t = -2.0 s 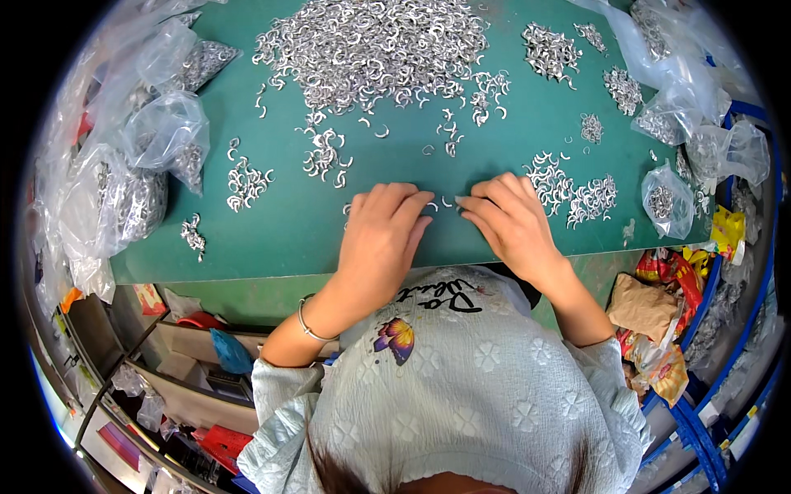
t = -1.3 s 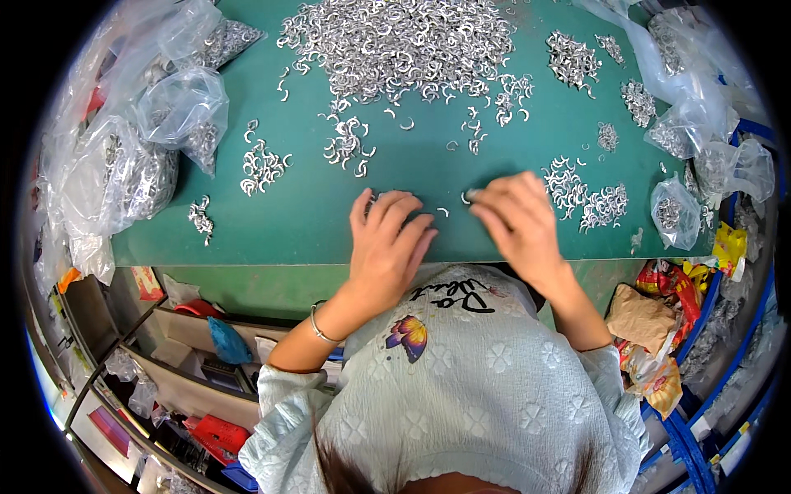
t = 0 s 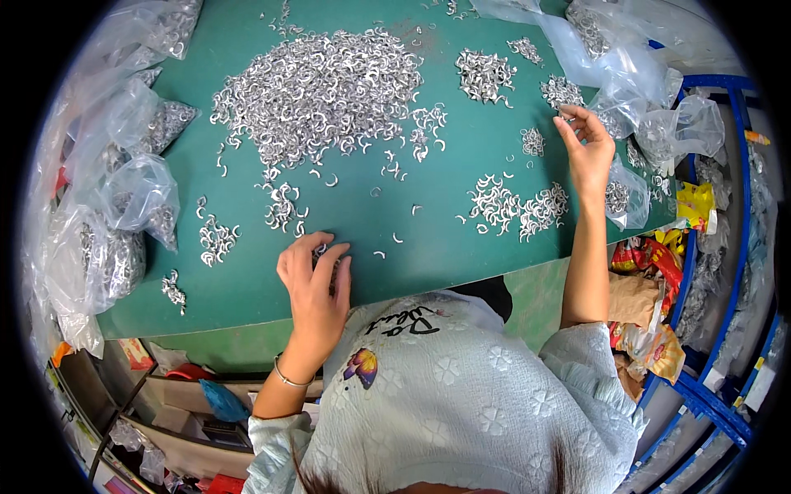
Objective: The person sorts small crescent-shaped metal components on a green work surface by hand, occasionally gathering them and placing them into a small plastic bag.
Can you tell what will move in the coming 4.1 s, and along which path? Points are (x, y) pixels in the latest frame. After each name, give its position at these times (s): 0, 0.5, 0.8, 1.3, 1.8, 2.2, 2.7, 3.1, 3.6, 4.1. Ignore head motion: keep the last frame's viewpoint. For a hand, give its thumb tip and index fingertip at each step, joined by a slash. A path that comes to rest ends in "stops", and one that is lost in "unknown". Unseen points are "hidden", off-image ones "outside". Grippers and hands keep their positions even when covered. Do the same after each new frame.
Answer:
left hand: (343, 264)/(344, 246) (340, 263)/(339, 244) (346, 267)/(343, 244) (364, 247)/(369, 215) (372, 237)/(384, 198) (374, 242)/(387, 205) (377, 266)/(384, 235) (382, 271)/(391, 239) (375, 268)/(375, 238) (383, 267)/(384, 239)
right hand: (553, 121)/(561, 107) (459, 152)/(458, 118) (417, 219)/(413, 158) (416, 255)/(400, 198) (434, 212)/(424, 158) (436, 219)/(420, 185) (459, 221)/(448, 183) (451, 246)/(437, 198) (461, 247)/(453, 213) (452, 206)/(454, 197)

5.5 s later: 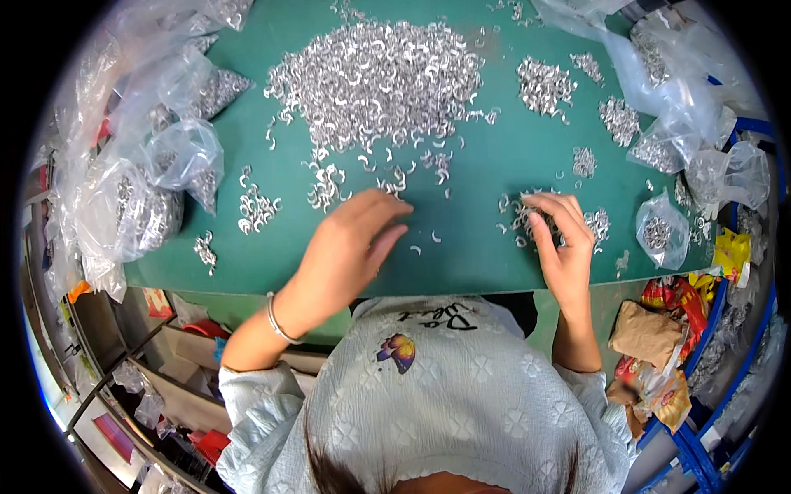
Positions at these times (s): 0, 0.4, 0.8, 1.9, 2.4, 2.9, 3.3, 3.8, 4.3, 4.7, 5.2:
left hand: (403, 234)/(409, 208) (419, 263)/(423, 235) (384, 256)/(386, 236) (436, 246)/(453, 215) (417, 257)/(433, 236) (437, 245)/(450, 215) (424, 264)/(431, 247) (418, 268)/(426, 253) (415, 269)/(428, 251) (416, 266)/(424, 248) (417, 267)/(420, 250)
right hand: (528, 217)/(526, 196) (455, 268)/(444, 229) (458, 291)/(454, 234) (474, 211)/(464, 171) (467, 246)/(455, 209) (481, 235)/(472, 202) (473, 212)/(472, 182) (478, 255)/(472, 217) (488, 227)/(487, 208) (459, 229)/(462, 217) (439, 257)/(442, 247)

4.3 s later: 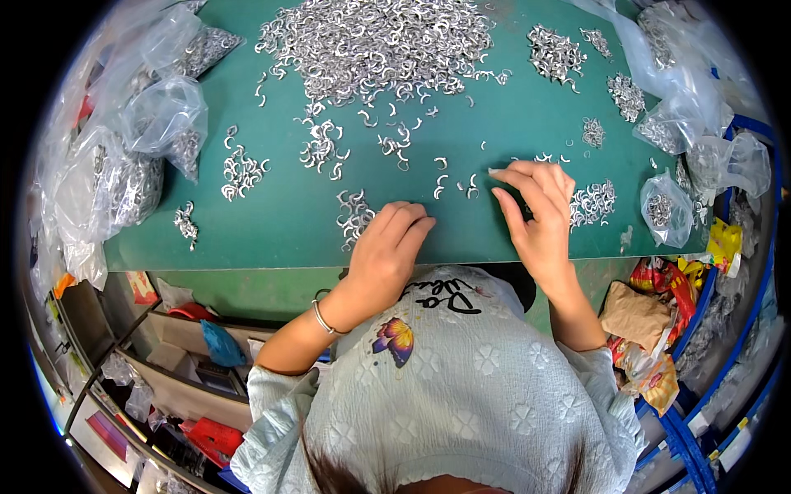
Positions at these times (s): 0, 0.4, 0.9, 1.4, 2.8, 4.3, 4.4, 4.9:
left hand: (414, 238)/(430, 218) (416, 234)/(426, 214) (418, 235)/(422, 217) (416, 233)/(423, 220) (474, 64)/(485, 52) (393, 189)/(397, 166) (392, 192)/(395, 170) (436, 213)/(442, 193)
right hand: (494, 194)/(495, 173) (464, 195)/(468, 181) (442, 225)/(446, 213) (443, 227)/(435, 217) (618, 75)/(617, 65) (462, 178)/(455, 159) (477, 181)/(473, 158) (470, 210)/(469, 190)

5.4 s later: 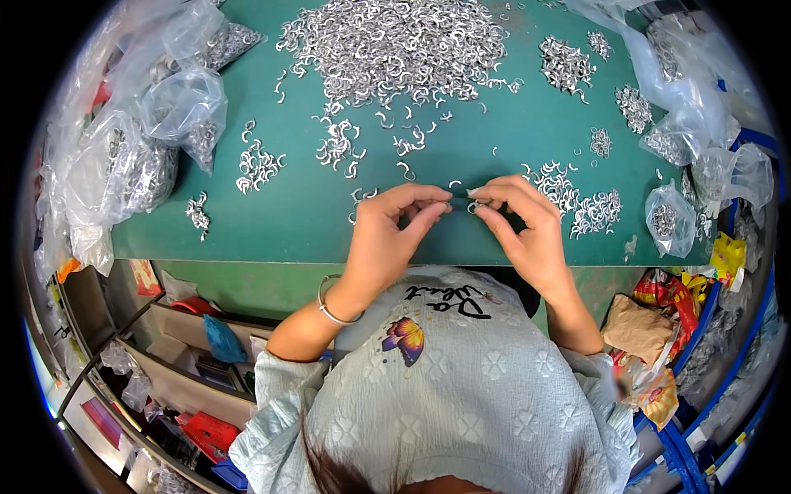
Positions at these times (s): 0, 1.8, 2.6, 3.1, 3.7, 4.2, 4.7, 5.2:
left hand: (439, 208)/(445, 197) (441, 228)/(446, 213) (418, 225)/(430, 204) (419, 238)/(423, 227) (414, 225)/(419, 211) (439, 244)/(452, 224) (394, 233)/(394, 212) (382, 220)/(378, 205)
right hand: (476, 215)/(478, 194) (479, 225)/(483, 213) (471, 231)/(471, 217) (467, 227)/(467, 212) (449, 214)/(446, 193) (500, 190)/(505, 181) (479, 213)/(479, 199) (424, 213)/(413, 195)

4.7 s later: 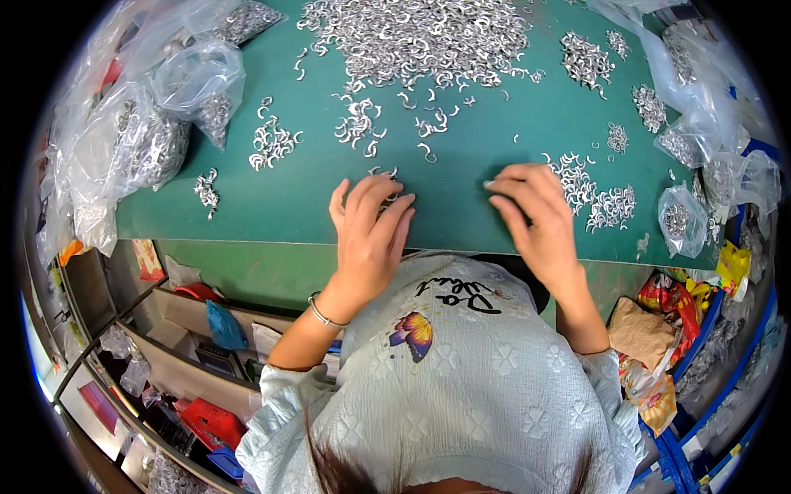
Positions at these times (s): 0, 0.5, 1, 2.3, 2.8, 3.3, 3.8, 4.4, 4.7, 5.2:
handful of crescent metal pieces: (611, 207) (611, 207) (611, 207) (596, 208) (588, 212) (584, 223) (572, 234) (533, 252) (526, 265) (514, 265)
handful of crescent metal pieces: (572, 182) (572, 182) (572, 182) (572, 182) (582, 189) (567, 197) stops
small bunch of crescent metal pieces: (386, 191) (362, 198) (269, 149) hidden hidden hidden hidden hidden hidden hidden
left hand: (409, 218)/(411, 196) (397, 205)/(394, 188) (313, 159)/(306, 142) (465, 176)/(485, 143) (560, 201)/(578, 170) (534, 257)/(544, 267) (541, 218)/(574, 236) (532, 226)/(569, 246) (522, 226)/(559, 243) (522, 242)/(530, 257)
right hand: (497, 200)/(497, 186) (442, 197)/(431, 178) (415, 184)/(404, 167) (602, 210)/(609, 180) (579, 200)/(590, 162) (579, 212)/(577, 171) (561, 252)/(574, 215) (535, 287)/(541, 258) (521, 290)/(523, 263) (629, 249)/(659, 251)

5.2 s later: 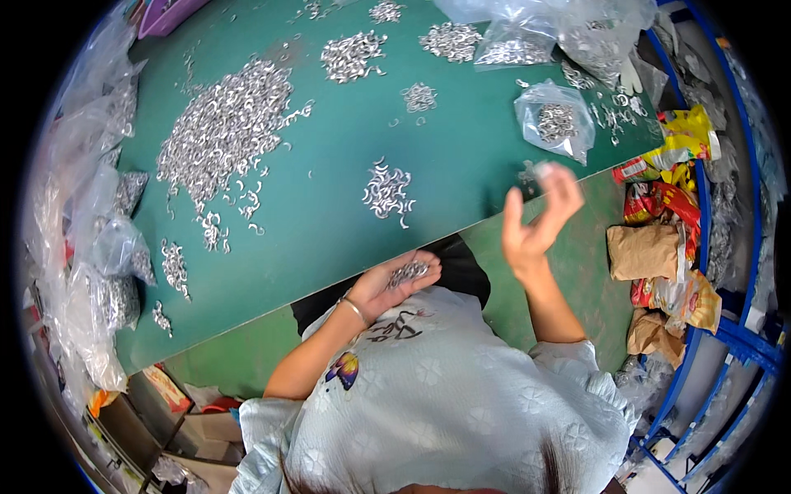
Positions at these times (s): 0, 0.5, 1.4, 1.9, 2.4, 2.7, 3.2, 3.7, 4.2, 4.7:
small clear plastic bag of metal pieces: (555, 121) (551, 119) (561, 114) (558, 117) (558, 117) (558, 117) (558, 117) (567, 112) (556, 115) (580, 111)
handful of crescent metal pieces: (409, 273) (458, 248) (561, 116) hidden hidden hidden hidden hidden hidden hidden
handful of crescent metal pieces: (387, 191) (387, 191) (387, 191) (387, 191) (380, 221) (395, 284) (430, 275) (563, 118) hidden hidden
left hand: (410, 247)/(428, 256) (465, 206)/(488, 223) (565, 97)/(571, 97) (490, 239)/(513, 239) (375, 225)/(430, 228) (384, 239)/(422, 239) (440, 242)/(458, 253) (565, 102)/(575, 106) (519, 99)/(511, 85) (561, 84)/(549, 83)
right hand: (511, 192)/(540, 172) (573, 130)/(583, 113) (577, 125)/(581, 107) (520, 165)/(520, 136) (398, 250)/(365, 221) (413, 314)/(388, 291) (564, 133)/(600, 116) (561, 132)/(585, 112) (568, 127)/(584, 107) (590, 121)/(603, 106)

